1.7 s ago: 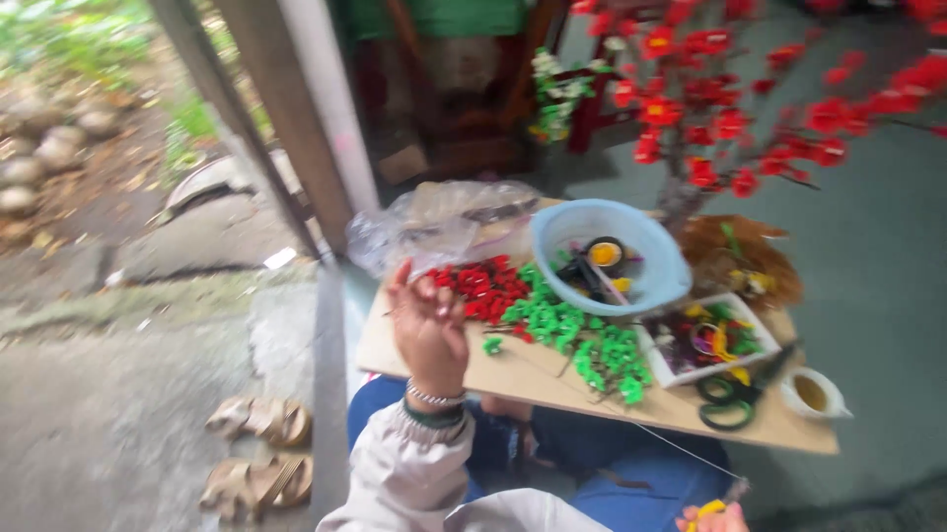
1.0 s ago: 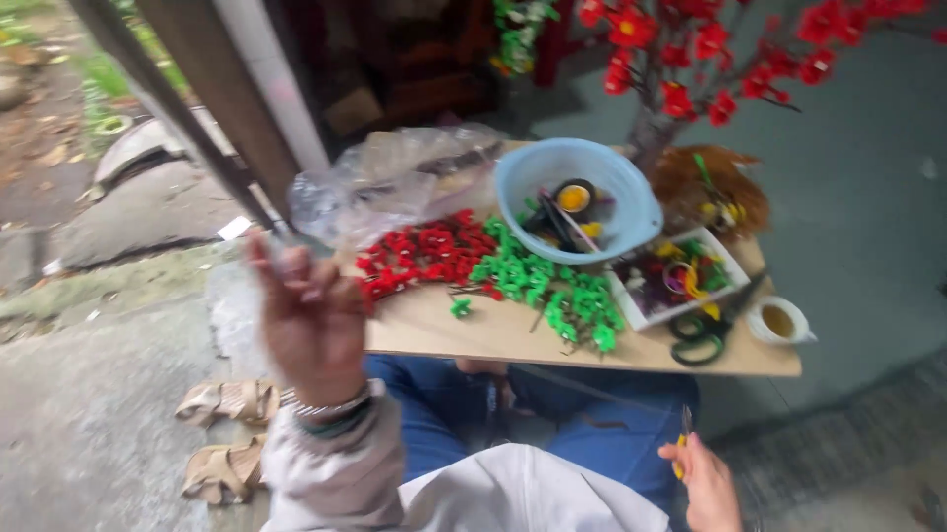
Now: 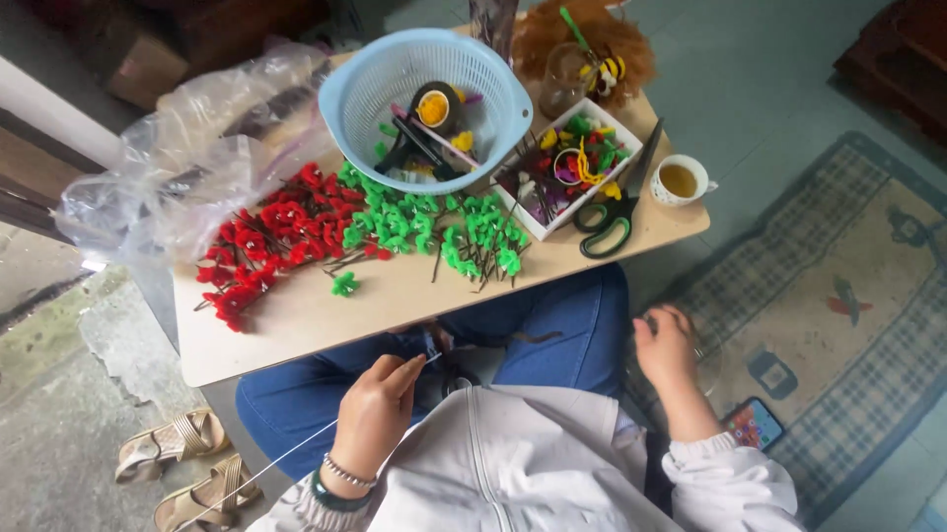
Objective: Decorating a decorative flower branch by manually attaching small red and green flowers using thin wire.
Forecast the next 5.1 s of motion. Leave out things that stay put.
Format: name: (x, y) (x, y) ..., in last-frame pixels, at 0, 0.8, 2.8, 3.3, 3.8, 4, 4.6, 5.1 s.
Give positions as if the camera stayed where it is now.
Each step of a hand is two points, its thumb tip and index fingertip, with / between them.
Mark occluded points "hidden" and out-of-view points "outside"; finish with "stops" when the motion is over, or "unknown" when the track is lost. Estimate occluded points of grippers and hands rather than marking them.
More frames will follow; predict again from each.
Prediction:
long thin silver wire: (296, 448) (301, 411) (271, 425) (272, 421) (309, 403) (310, 400) (385, 365) (384, 367)
left hand: (409, 373)/(422, 354) (372, 369)/(373, 356) (388, 375)/(378, 374) (387, 373)/(376, 373) (385, 372)/(377, 374) (384, 371)/(375, 370) (387, 367)/(376, 368) (386, 367)/(371, 374)
right hand: (637, 324)/(647, 316) (541, 333)/(555, 308) unknown

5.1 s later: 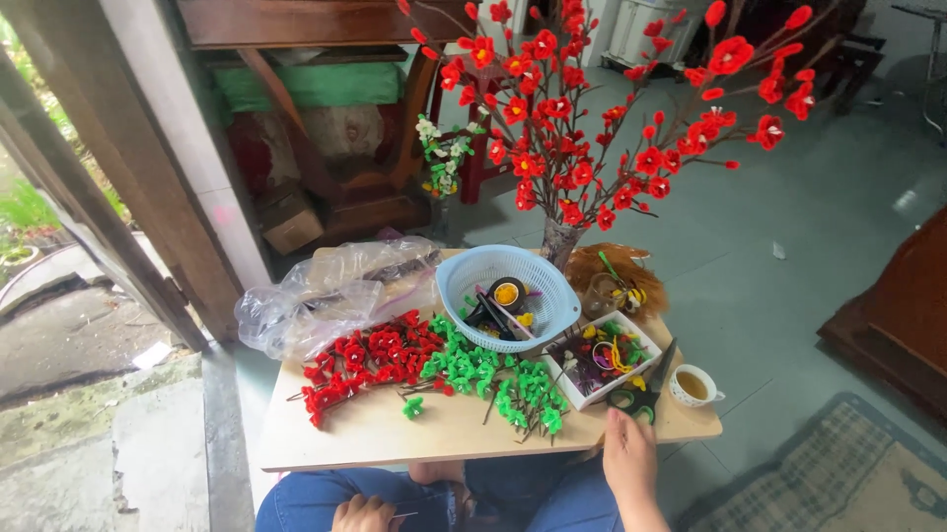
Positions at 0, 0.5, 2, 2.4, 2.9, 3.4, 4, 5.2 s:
long thin silver wire: (404, 516) outside outside outside (507, 525) outside outside outside
left hand: (406, 516)/(390, 521) (406, 522)/(394, 517) (476, 530)/(480, 523) outside outside outside/(484, 526) outside outside
right hand: (614, 413)/(612, 412) (616, 428)/(633, 410) outside/(495, 502) outside (565, 489)/outside (560, 511)/(549, 527) (522, 520)/(510, 520) (629, 450)/(633, 443)

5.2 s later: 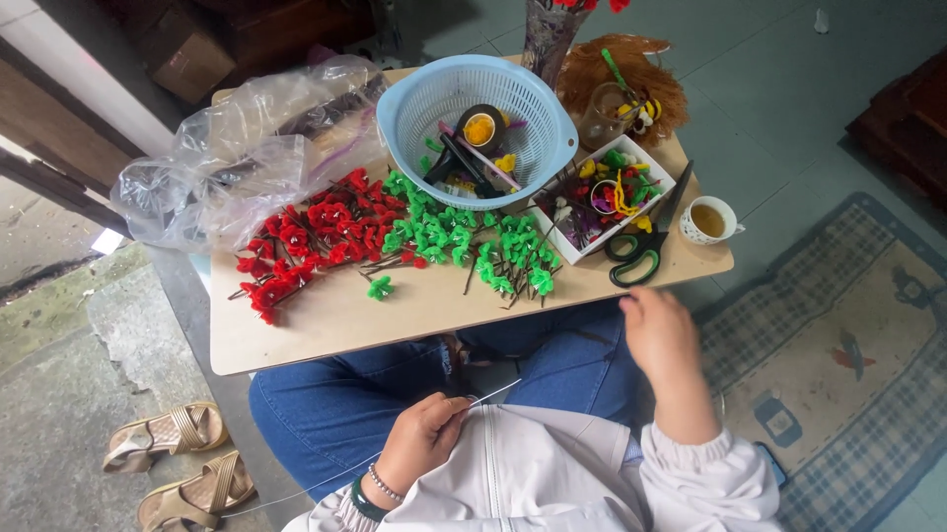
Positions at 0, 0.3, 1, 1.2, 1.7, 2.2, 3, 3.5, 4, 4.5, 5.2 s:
long thin silver wire: (343, 473) (346, 470) (347, 467) (495, 343) (496, 346) (505, 361) (497, 356) (517, 357) (503, 348) (500, 348) (522, 350)
brown floral tape strip: (595, 341) (595, 341) (595, 341) (595, 341) (595, 341) (595, 341) (595, 341) (595, 341) hidden hidden (539, 376)
short brown stem piece: hidden hidden (630, 160) (604, 213) (510, 328) (512, 338) (505, 344) (616, 218) (587, 177) hidden hidden
left hand: (463, 414)/(471, 404) (461, 415)/(474, 401) (444, 406)/(462, 386) (463, 367)/(479, 349) (486, 363)/(489, 342) (492, 376)/(503, 353) (490, 368)/(492, 364) (500, 377)/(506, 374) (482, 373)/(488, 369) (496, 373)/(498, 368) (522, 382)/(515, 386)
right hand: (628, 300)/(632, 290) (593, 196)/(588, 190) (636, 149)/(646, 158) (605, 208)/(607, 215) (528, 313)/(522, 315) (540, 310)/(536, 310) (529, 343)/(513, 335) (622, 218)/(619, 220) (589, 174)/(594, 196) (567, 351)/(571, 318) (558, 367)/(559, 366)

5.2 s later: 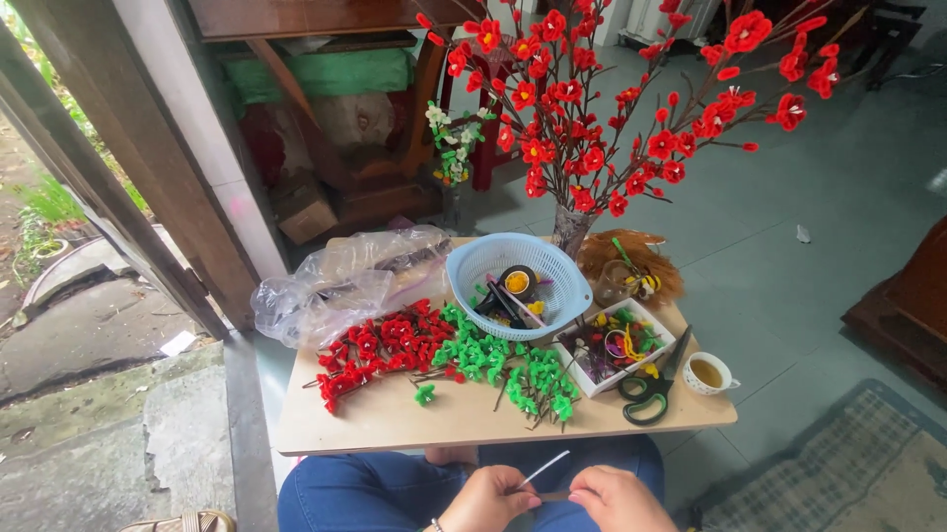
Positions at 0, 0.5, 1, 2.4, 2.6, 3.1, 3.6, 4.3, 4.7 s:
long thin silver wire: (540, 468) (509, 452) (535, 432) (391, 511) (538, 470) (385, 506) (383, 490) (405, 526) (396, 488)
brown floral tape strip: (555, 497) (547, 469) (542, 469) (524, 488) (539, 472) (532, 460) (533, 458) (535, 483) (536, 485)
left hand: (539, 501)/(532, 505) (515, 479)/(510, 482) (512, 448)/(524, 431) (515, 469)/(541, 458) (526, 478)/(545, 473) (518, 470)/(517, 466) (513, 464)/(528, 454) (548, 509)/(529, 479) (529, 488)/(529, 482)
right hand: (573, 495)/(575, 494) (589, 461)/(593, 461) (599, 415)/(601, 417) (541, 479)/(555, 463) (546, 482)/(541, 466) (540, 463)/(545, 472) (533, 472)/(533, 471) (538, 494)/(539, 496) (538, 501)/(539, 496)

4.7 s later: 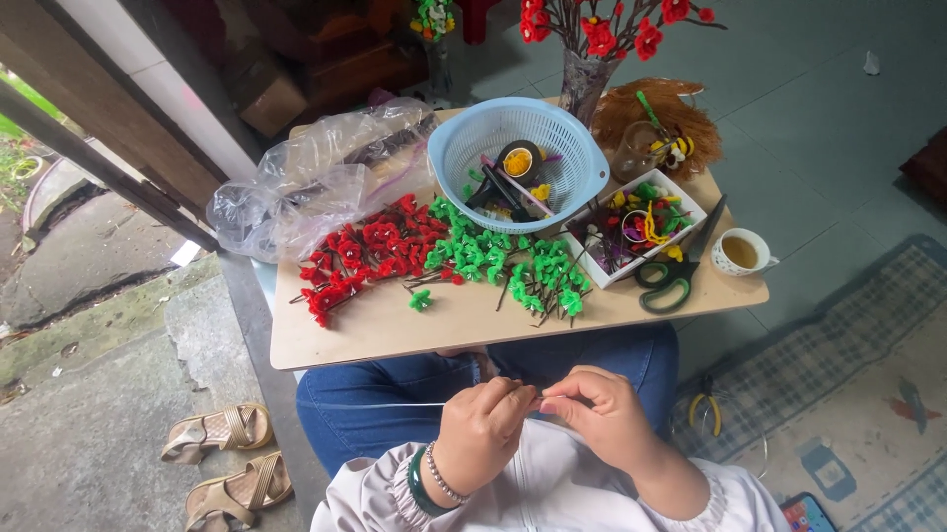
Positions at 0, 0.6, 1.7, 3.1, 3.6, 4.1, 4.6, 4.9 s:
long thin silver wire: (392, 405) (385, 432) (389, 411) (417, 453) (426, 442) (563, 399) stops
brown floral tape strip: (537, 400) (544, 403) (530, 408) (547, 403) (555, 394) stops
left hand: (533, 396)/(533, 389) (537, 399)/(534, 394) (531, 404)/(522, 401) (538, 403)/(540, 411) (548, 395)/(543, 394) (553, 407)/(562, 394) (550, 408)/(558, 417) (548, 406)/(561, 418)
right hand: (543, 404)/(544, 399) (553, 399)/(557, 407) (560, 406)/(554, 389) (568, 392)/(559, 377) (564, 391)/(564, 388) (568, 390)/(567, 395) (567, 412)/(567, 392) (568, 400)/(556, 394)

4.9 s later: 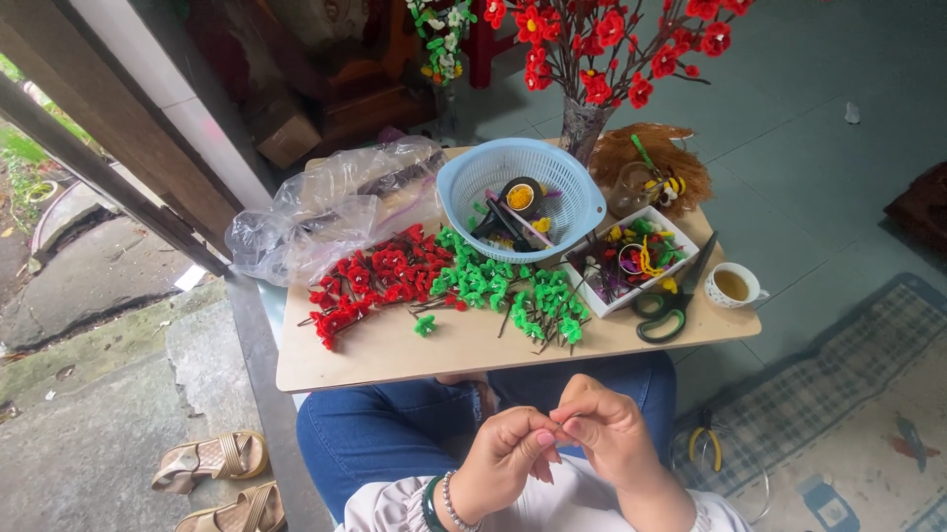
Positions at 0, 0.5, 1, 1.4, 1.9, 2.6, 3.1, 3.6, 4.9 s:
long thin silver wire: (558, 427) (548, 427) (543, 429) (546, 426) (539, 422) (533, 420) (530, 406) (532, 411) (528, 421)
brown floral tape strip: (560, 422) (553, 424) (546, 426) hidden hidden hidden (531, 403) (535, 408) (532, 419)
left hand: (549, 430)/(561, 442) (546, 429)/(554, 438) (560, 448)/(543, 413) (541, 428)/(546, 440) (539, 422)/(543, 420) (539, 426)/(542, 414) (522, 412)/(528, 404) (542, 424)/(527, 388) (535, 424)/(534, 419)
right hand: (569, 423)/(556, 418) (555, 417)/(564, 421) (559, 419)/(566, 418) (558, 419)/(566, 408) (544, 416)/(555, 412) (548, 409)/(549, 409) (546, 407)/(534, 393) (547, 398)/(548, 401) (542, 411)/(541, 412)

